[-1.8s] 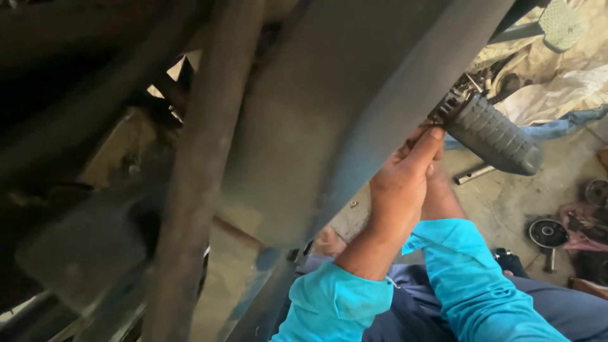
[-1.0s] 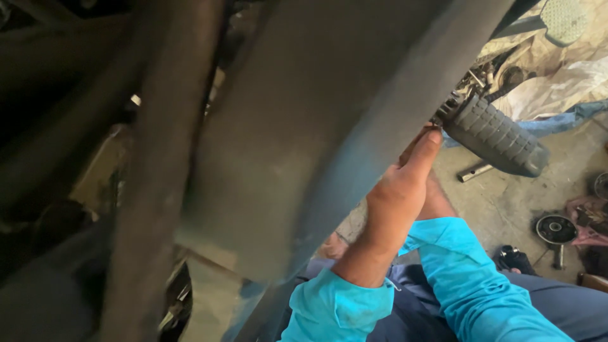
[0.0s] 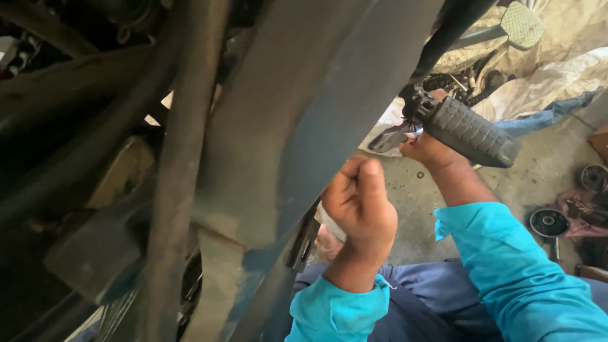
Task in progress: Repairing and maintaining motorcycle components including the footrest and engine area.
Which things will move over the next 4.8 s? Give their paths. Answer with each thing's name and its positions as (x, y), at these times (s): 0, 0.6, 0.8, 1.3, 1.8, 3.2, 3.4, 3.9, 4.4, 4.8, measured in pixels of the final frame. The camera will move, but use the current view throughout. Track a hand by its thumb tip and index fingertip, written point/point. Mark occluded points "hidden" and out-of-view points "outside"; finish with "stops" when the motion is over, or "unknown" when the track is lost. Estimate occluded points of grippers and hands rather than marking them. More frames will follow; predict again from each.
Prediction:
pliers with pale orange handles: (399, 134) (403, 140) (401, 146) (405, 133) (412, 123) (419, 115) (418, 120) (427, 124) (438, 183) (459, 169)
left hand: (374, 163)/(380, 167) (356, 176)/(365, 178) (356, 175)/(365, 180) (360, 172)/(370, 178) (398, 132)/(401, 124) (432, 125)/(438, 134) (432, 127)/(438, 132) (428, 128)/(426, 123) (422, 128)/(420, 125) (412, 123)/(414, 118)
right hand: (393, 128)/(407, 103) (400, 143)/(408, 117) (403, 146)/(409, 116) (398, 126)/(423, 102) (418, 134)/(433, 115) (428, 107)/(421, 117) (421, 108)/(418, 115) (420, 136)/(423, 122) (434, 209)/(417, 184) (466, 203)/(476, 140)

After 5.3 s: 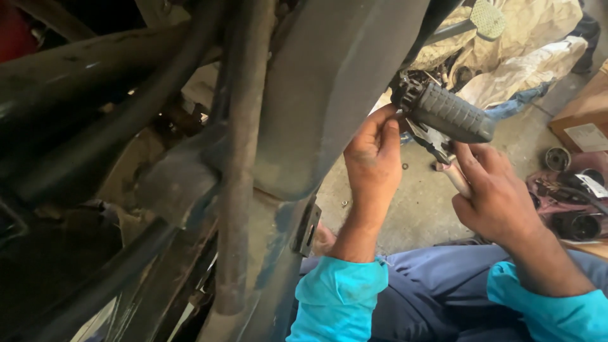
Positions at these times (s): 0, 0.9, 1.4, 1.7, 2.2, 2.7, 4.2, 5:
pliers with pale orange handles: (447, 164) (443, 164) (447, 183) (441, 171) (439, 177) (436, 178) (511, 205) (426, 199)
left hand: (391, 120)/(397, 109) (392, 122)/(397, 104) (384, 124)/(388, 107) (390, 124)/(391, 109) (395, 125)/(401, 109) (389, 126)/(397, 108) (377, 180)/(390, 185) (383, 121)/(387, 104)
right hand: (461, 194)/(458, 135) (456, 198)/(449, 144) (448, 219)/(443, 163) (458, 204)/(462, 147) (448, 218)/(453, 156) (459, 212)/(466, 155) (546, 258)/(544, 210) (441, 219)/(425, 209)

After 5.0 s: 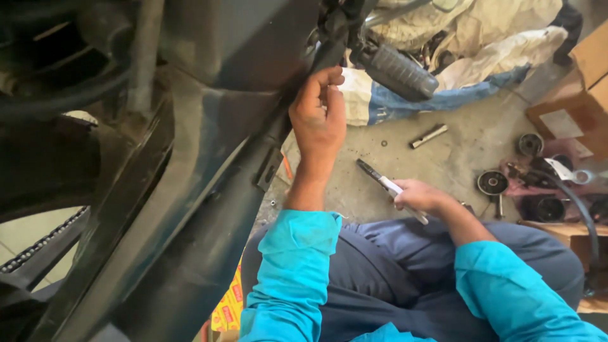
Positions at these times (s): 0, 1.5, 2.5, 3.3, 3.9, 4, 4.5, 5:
pliers with pale orange handles: (389, 187) (387, 79) (391, 85) (375, 186) stops
worn grey rubber footrest: (398, 72) (398, 72) (398, 72) (398, 72) (432, 86) (433, 86) (433, 88) (435, 91)
tarnished metal pivot pin: hidden hidden hidden hidden hidden hidden (417, 41) (499, 104)
left hand: (334, 89)/(337, 71) (343, 102)/(356, 96) (340, 105)/(355, 99) (388, 92)/(382, 81) (437, 105)/(451, 100) (440, 112)/(446, 100) (426, 103)/(445, 97) (430, 113)/(424, 92)
right hand: (397, 205)/(386, 196) (380, 90)/(390, 84) (382, 93)/(385, 83) (365, 184)/(378, 169) (407, 53)/(420, 46) (407, 49)/(421, 48) (437, 33)/(429, 32) (515, 85)/(505, 79)

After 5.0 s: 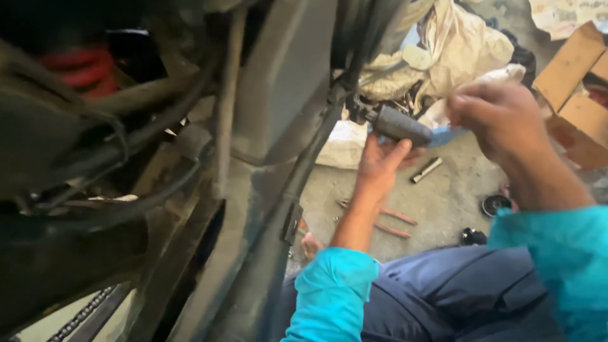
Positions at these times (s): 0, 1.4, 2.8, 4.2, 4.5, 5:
worn grey rubber footrest: (399, 125) (382, 200) (299, 192) (314, 194) stops
new black rubber footrest: hidden hidden hidden (417, 176) (398, 178) (397, 178)
tarnished metal pivot pin: (450, 122) (388, 182) hidden hidden hidden hidden
shiny silver pivot pin: hidden hidden hidden (420, 161) (408, 166) (401, 166)
left hand: (403, 143)/(393, 128) (396, 209)/(375, 184) (310, 196)/(296, 198) (429, 191)/(412, 155) (409, 188)/(395, 155) (405, 186)/(393, 159)
right hand: (454, 106)/(447, 103) (399, 180)/(395, 175) (474, 124)/(474, 130) (420, 173)/(418, 163) (417, 168)/(407, 164) (409, 169)/(405, 167)

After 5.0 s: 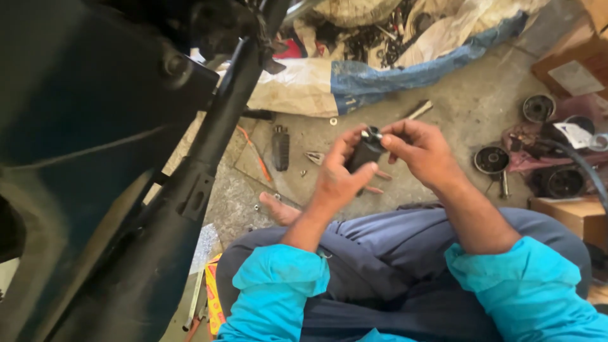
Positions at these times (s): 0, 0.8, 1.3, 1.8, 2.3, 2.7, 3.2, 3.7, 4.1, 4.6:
new black rubber footrest: (364, 155) (310, 140) (341, 87) (328, 95) (328, 93) (325, 89) (318, 77) (339, 83) (343, 87) (340, 99)
shiny silver pivot pin: (376, 136) (407, 129) (413, 125) (417, 126) (412, 121) (408, 50) (344, 40) (305, 38) (308, 45) (308, 59)
left hand: (372, 167)/(364, 128) (310, 132)/(295, 114) (343, 105)/(320, 63) (333, 119)/(307, 67) (322, 117)/(301, 58) (306, 110)/(301, 48) (327, 82)/(310, 43) (339, 89)/(326, 48) (342, 92)/(331, 49) (331, 97)/(332, 63)
right hand: (385, 142)/(381, 137) (417, 123)/(415, 113) (421, 120)/(416, 111) (423, 117)/(417, 109) (420, 118)/(409, 111) (418, 45)/(411, 23) (362, 23)/outside (312, 28)/(311, 19) (317, 42)/(318, 32) (314, 55)/(323, 40)

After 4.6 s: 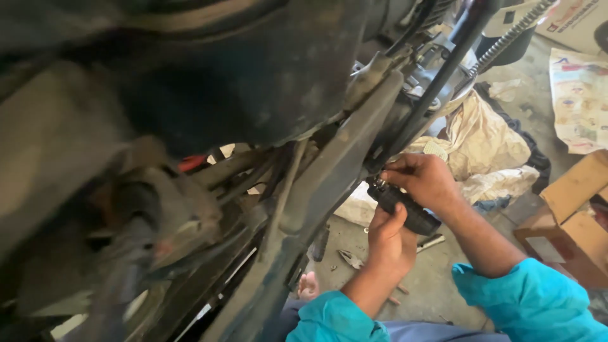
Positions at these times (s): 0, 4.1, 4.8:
right hand: (387, 178)/(391, 170) (333, 199)/(316, 189) (334, 172)/(327, 159)

